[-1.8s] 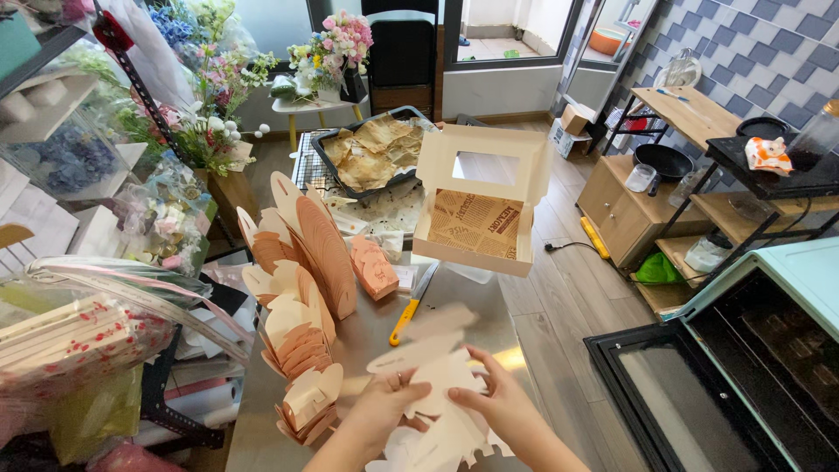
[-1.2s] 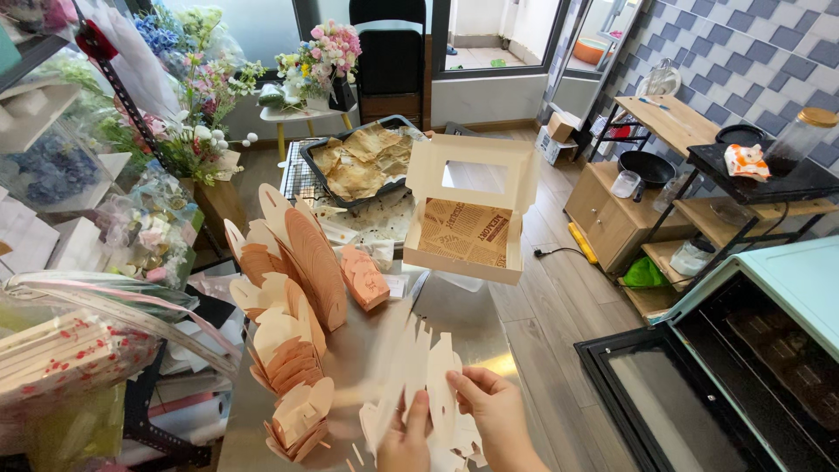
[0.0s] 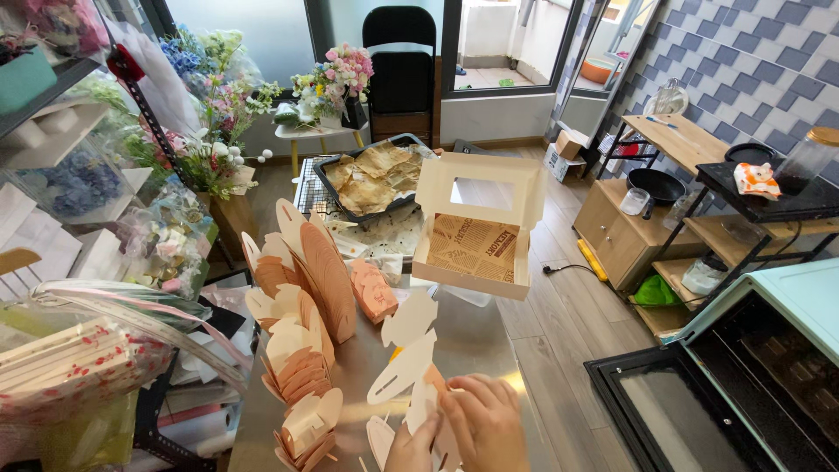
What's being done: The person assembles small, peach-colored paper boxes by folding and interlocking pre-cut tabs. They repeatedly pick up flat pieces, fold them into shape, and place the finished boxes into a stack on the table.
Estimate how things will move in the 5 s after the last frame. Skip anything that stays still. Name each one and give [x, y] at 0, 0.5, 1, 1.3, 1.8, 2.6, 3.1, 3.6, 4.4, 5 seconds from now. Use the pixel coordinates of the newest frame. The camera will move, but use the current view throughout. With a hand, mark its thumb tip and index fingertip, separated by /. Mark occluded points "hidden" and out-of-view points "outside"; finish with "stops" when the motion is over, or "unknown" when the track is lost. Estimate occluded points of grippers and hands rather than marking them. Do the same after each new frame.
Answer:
peach paper box: [414, 374] [432, 412] [429, 422] [436, 434] [432, 439] [445, 409] [459, 417] [449, 425] [437, 418] [422, 436]
left hand: [433, 418]/[439, 402] [398, 376]/[419, 372] [410, 392]/[423, 394] [411, 396]/[422, 398] [411, 397]/[424, 390] [411, 430]/[407, 358] [439, 445]/[435, 402] [443, 423]/[414, 417] [428, 390]/[437, 387] [418, 416]/[399, 416]
right hand: [449, 396]/[452, 386] [447, 387]/[455, 375] [424, 384]/[435, 365] [427, 380]/[422, 359] [435, 392]/[431, 381] [483, 385]/[475, 362] [468, 405]/[463, 387] [470, 391]/[461, 372] [463, 407]/[457, 380] [446, 416]/[445, 385]

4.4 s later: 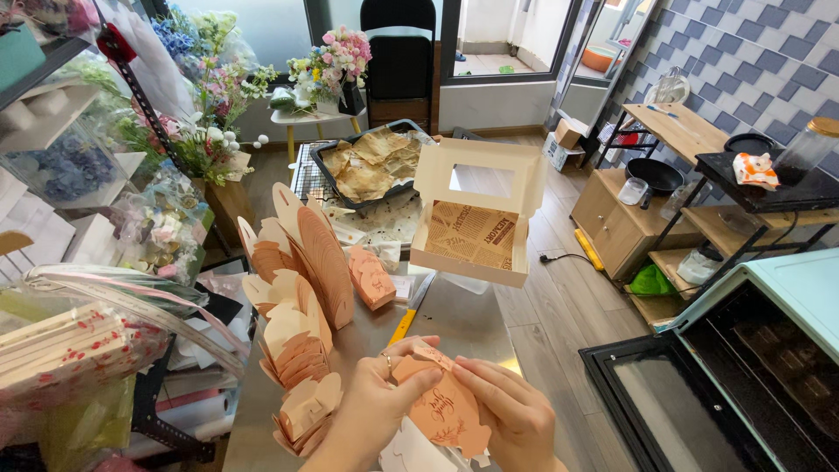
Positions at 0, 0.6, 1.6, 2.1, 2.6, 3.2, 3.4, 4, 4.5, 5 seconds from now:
peach paper box: [440, 404] [426, 421] [425, 408] [428, 389] [378, 391] [286, 426] [300, 411] [307, 419] [310, 410] [310, 408]
left hand: [432, 376]/[441, 374] [422, 402]/[402, 401] [412, 371]/[415, 377] [434, 400]/[419, 390] [315, 401]/[302, 377] [321, 434]/[277, 403] [330, 448]/[279, 401] [331, 441]/[302, 417] [329, 447]/[302, 412] [330, 450]/[303, 414]
right hand: [467, 394]/[462, 367] [450, 403]/[449, 372] [440, 380]/[433, 371] [441, 387]/[435, 369] [380, 415]/[384, 339] [318, 440]/[268, 422] [321, 441]/[296, 388] [337, 425]/[339, 423] [348, 435]/[350, 425] [339, 409]/[341, 409]

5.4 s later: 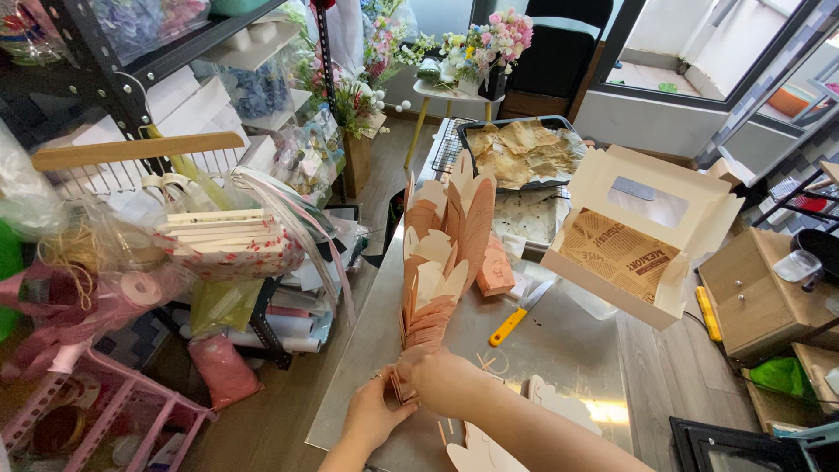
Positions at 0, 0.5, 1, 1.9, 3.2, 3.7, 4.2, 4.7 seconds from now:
peach paper box: hidden [513, 439] [527, 438] [536, 438] [550, 381] [585, 428] [505, 375] [522, 376]
left hand: [415, 405]/[395, 364] [401, 403]/[381, 351] [489, 465]/[492, 439] outside/[513, 440] [537, 388]/[542, 377] [547, 395]/[563, 373] [520, 396]/[529, 391] [511, 399]/[517, 396]
right hand: [427, 394]/[416, 380] [527, 399]/[539, 364] [559, 453]/[596, 408] [568, 432]/[584, 399] [564, 411]/[560, 392] [589, 405]/[574, 394] [573, 398]/[566, 389] [573, 404]/[575, 394]

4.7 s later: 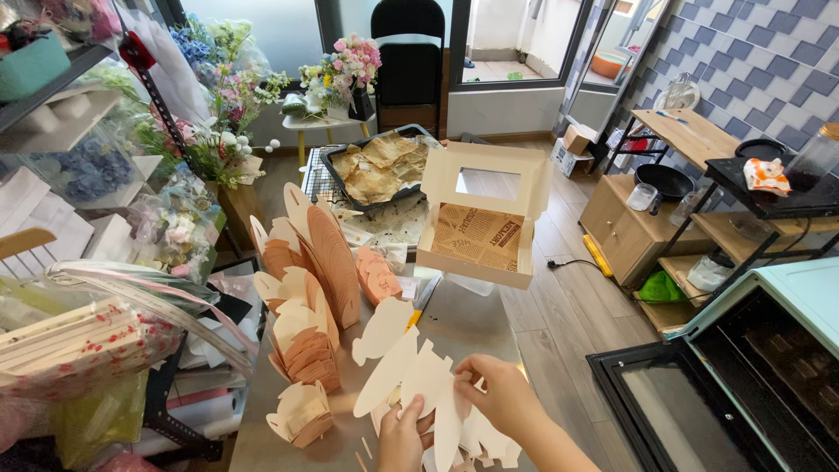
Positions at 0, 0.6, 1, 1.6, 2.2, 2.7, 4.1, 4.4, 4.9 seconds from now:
peach paper box: [413, 374] [408, 371] [434, 404] [425, 409] [429, 434] [433, 392] [434, 407] [435, 405] [444, 429]
left hand: [417, 399]/[426, 392] [424, 403]/[431, 400] [387, 409]/[407, 385] [399, 386]/[412, 375] [409, 393]/[424, 390] [351, 375]/[398, 359] [417, 379]/[423, 386] [423, 380]/[429, 377] [440, 410]/[443, 388]
right hand: [459, 382]/[461, 372] [437, 396]/[443, 387] [450, 377]/[450, 363] [435, 373]/[443, 354] [420, 380]/[418, 362] [476, 389]/[469, 384] [468, 400]/[457, 381] [467, 399]/[457, 374] [476, 413]/[475, 366]

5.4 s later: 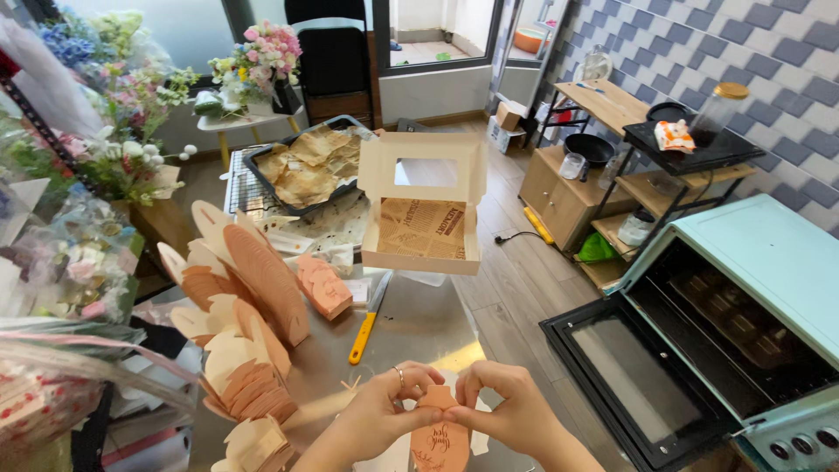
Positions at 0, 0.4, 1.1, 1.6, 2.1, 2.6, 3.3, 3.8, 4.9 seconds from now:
peach paper box: [439, 433] [532, 433] [682, 466] outside [662, 440] [415, 375] [277, 464] [289, 444] [289, 444]
peach paper box: hidden hidden hidden hidden hidden [401, 439] [401, 439] [401, 439] [457, 409]
left hand: [439, 415]/[430, 405] [547, 393]/[553, 384] [711, 428]/[722, 447] outside/[788, 469] outside/[693, 446] [340, 410]/[333, 401] outside [301, 455]/[292, 438] [433, 387]/[437, 384]
right hand: [450, 414]/[476, 405] [574, 410]/[600, 424] [801, 469]/outside outside [720, 460]/[719, 445] [414, 416]/[417, 342] outside [463, 416]/[477, 362] [477, 400]/[494, 334]

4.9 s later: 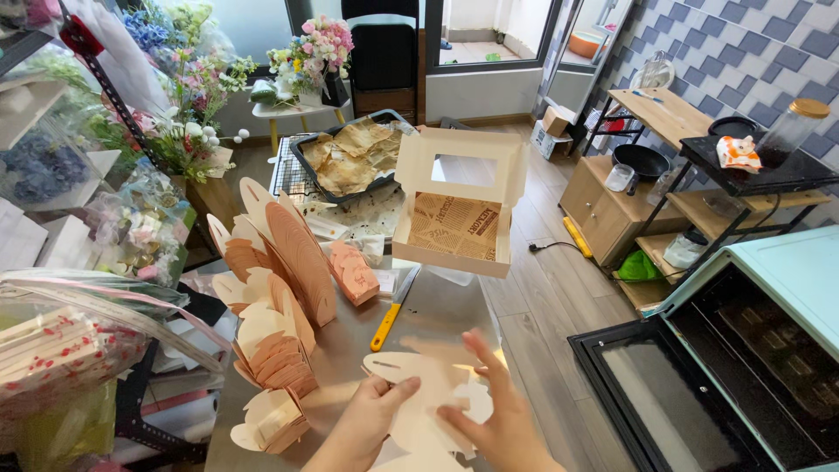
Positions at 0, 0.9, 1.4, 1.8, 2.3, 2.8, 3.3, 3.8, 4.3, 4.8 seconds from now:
peach paper box: [422, 406] [439, 405] [372, 373] [394, 368] [394, 357] [424, 386] [430, 398] [423, 411] [411, 371] [439, 398]
left hand: [415, 381]/[423, 380] [426, 388]/[437, 369] [411, 391]/[406, 372] [408, 387]/[411, 371] [414, 391]/[419, 382] [372, 382]/[390, 360] [407, 375]/[417, 369] [402, 372]/[414, 374] [317, 371]/[355, 345] [417, 410]/[415, 387]
right hand: [450, 402]/[476, 338] [448, 381]/[442, 378] [440, 368]/[444, 365] [442, 368]/[451, 364] [430, 395]/[434, 382] [446, 368]/[450, 350] [435, 355]/[450, 343] [420, 357]/[413, 343] [472, 364]/[464, 367] [456, 372]/[443, 349]

